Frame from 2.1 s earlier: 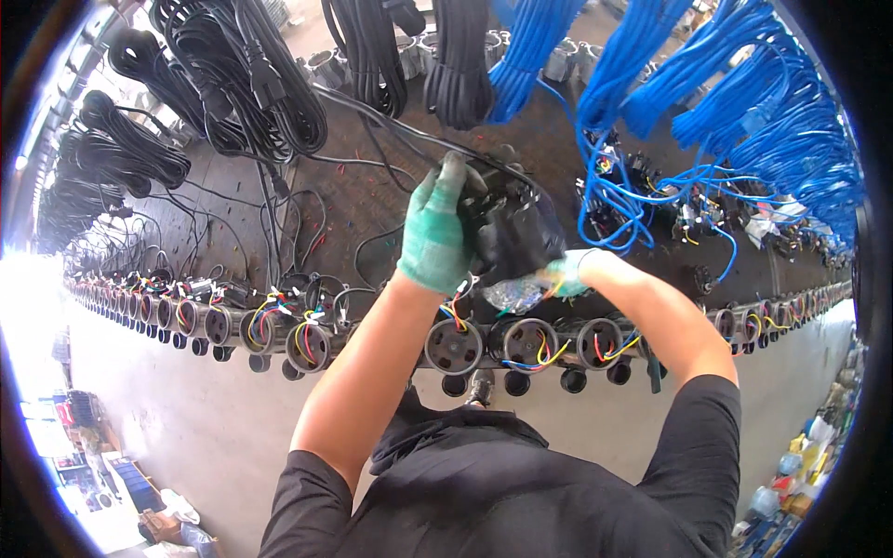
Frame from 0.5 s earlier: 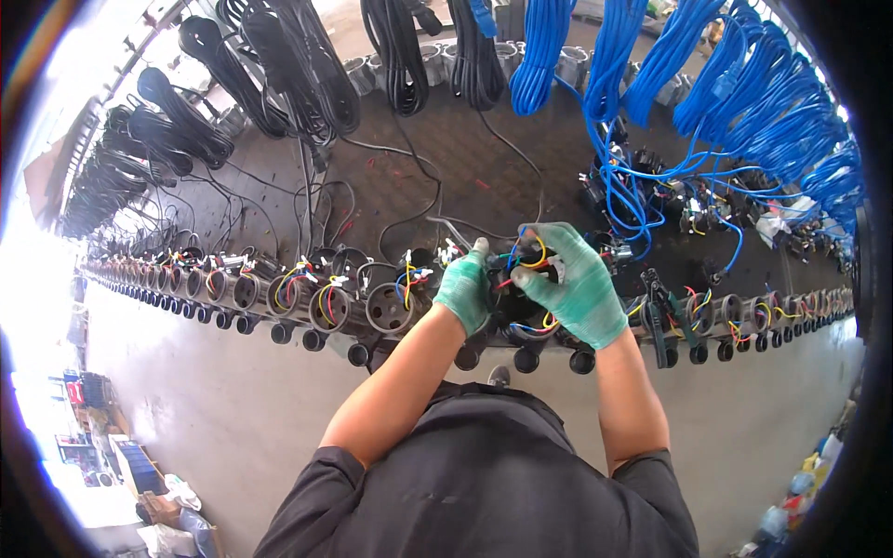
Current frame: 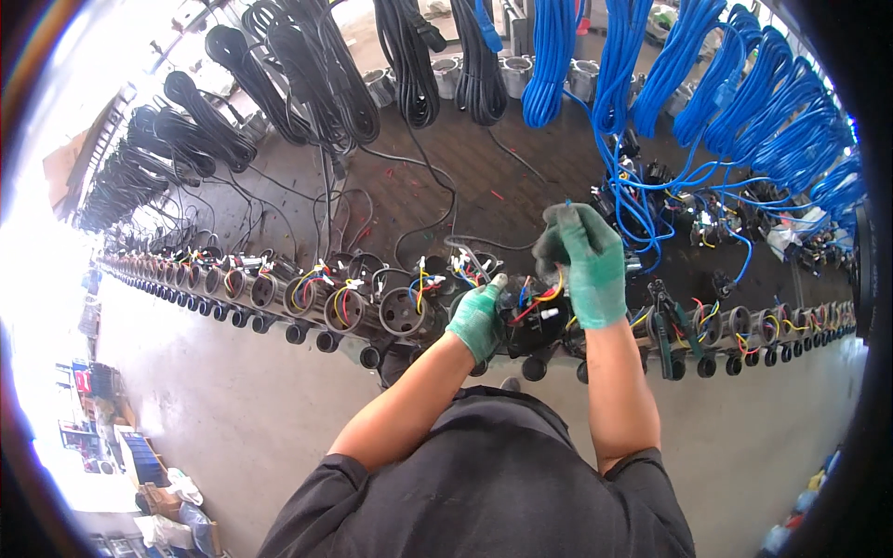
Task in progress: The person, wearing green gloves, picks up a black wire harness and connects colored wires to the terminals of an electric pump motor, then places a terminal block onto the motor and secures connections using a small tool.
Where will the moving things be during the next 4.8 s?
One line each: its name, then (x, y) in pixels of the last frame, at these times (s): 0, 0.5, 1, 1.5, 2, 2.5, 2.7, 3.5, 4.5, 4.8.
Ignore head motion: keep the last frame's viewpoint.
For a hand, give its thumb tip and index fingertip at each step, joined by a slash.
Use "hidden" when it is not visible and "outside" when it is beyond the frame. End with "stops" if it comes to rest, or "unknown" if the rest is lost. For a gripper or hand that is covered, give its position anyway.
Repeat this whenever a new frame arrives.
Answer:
black pump cap with wire harness: (530, 312) (529, 306) (534, 293) (517, 291) (523, 249) (522, 271) (521, 271) (532, 273) stops
left hand: (502, 270)/(511, 274) (494, 261)/(514, 268) (462, 265)/(466, 262) (513, 266)/(527, 259) (526, 287)/(531, 283) (538, 302)/(536, 294) (538, 303)/(536, 294) (537, 315)/(541, 300) stops
right hand: (563, 211)/(552, 211) (547, 260)/(547, 260) (533, 243)/(535, 249) (511, 258)/(510, 251) (594, 326)/(581, 312) (555, 323)/(553, 313) (552, 308)/(548, 301) (550, 310)/(555, 305) (556, 312)/(549, 319) (560, 316)/(550, 305)

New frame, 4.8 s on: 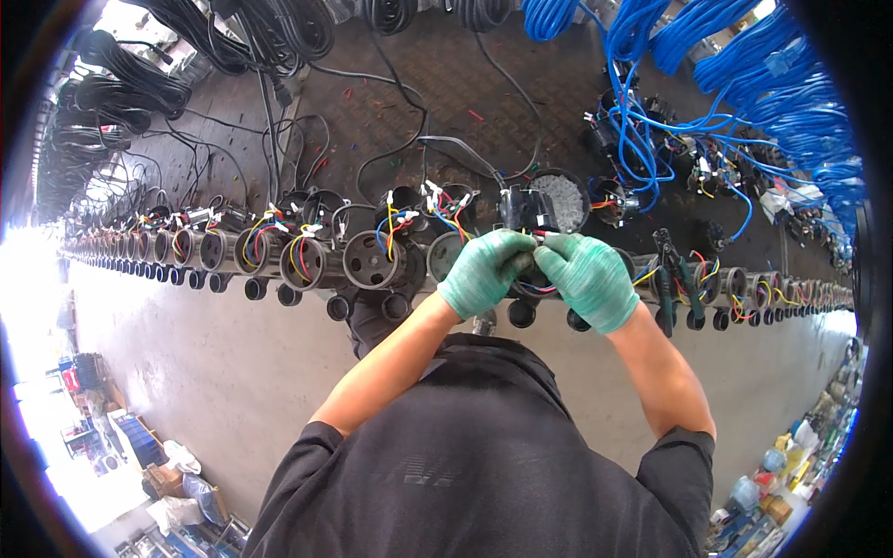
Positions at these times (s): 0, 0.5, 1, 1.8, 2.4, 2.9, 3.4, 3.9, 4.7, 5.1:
black pump cap with wire harness: (526, 212) (512, 211) (510, 209) (514, 210) (513, 211) (514, 210) (515, 209) (513, 209) (509, 206) (519, 209)
green-handled crimping pliers: (671, 269) (671, 269) (671, 269) (671, 269) (671, 269) (667, 269) (598, 271) (553, 268) (644, 232) (672, 273)
small white crimp connector: hidden hidden hidden (562, 229) (535, 236) (531, 246) stops
right hand: (555, 263)/(545, 251) (555, 225)/(555, 228) (562, 210)/(563, 205) (567, 241)/(565, 231) (536, 246)/(540, 234) (665, 299)/(686, 250) (613, 296)/(614, 239) (562, 294)/(560, 241) (637, 262)/(656, 202) (658, 272)/(666, 250)

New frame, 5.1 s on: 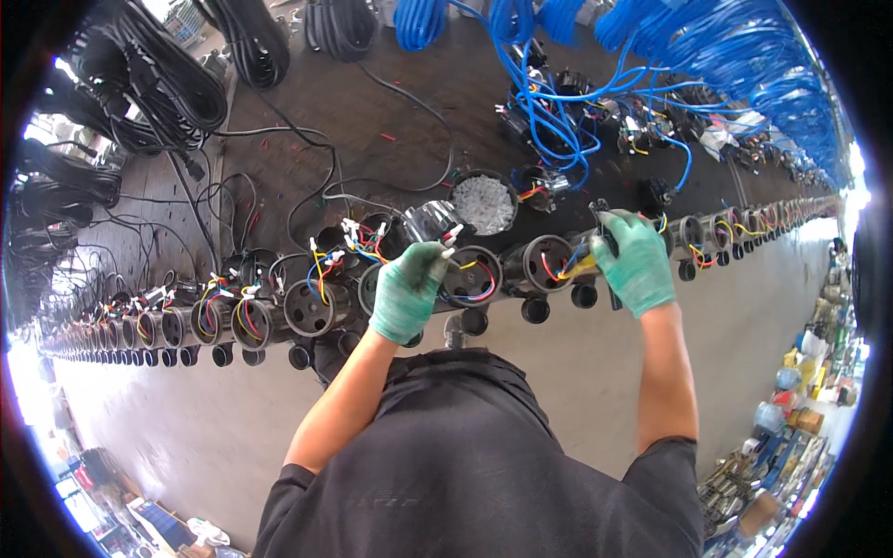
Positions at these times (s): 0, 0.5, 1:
right hand: (594, 243)/(598, 218) (534, 450)/(486, 424) (542, 424)/(504, 401)

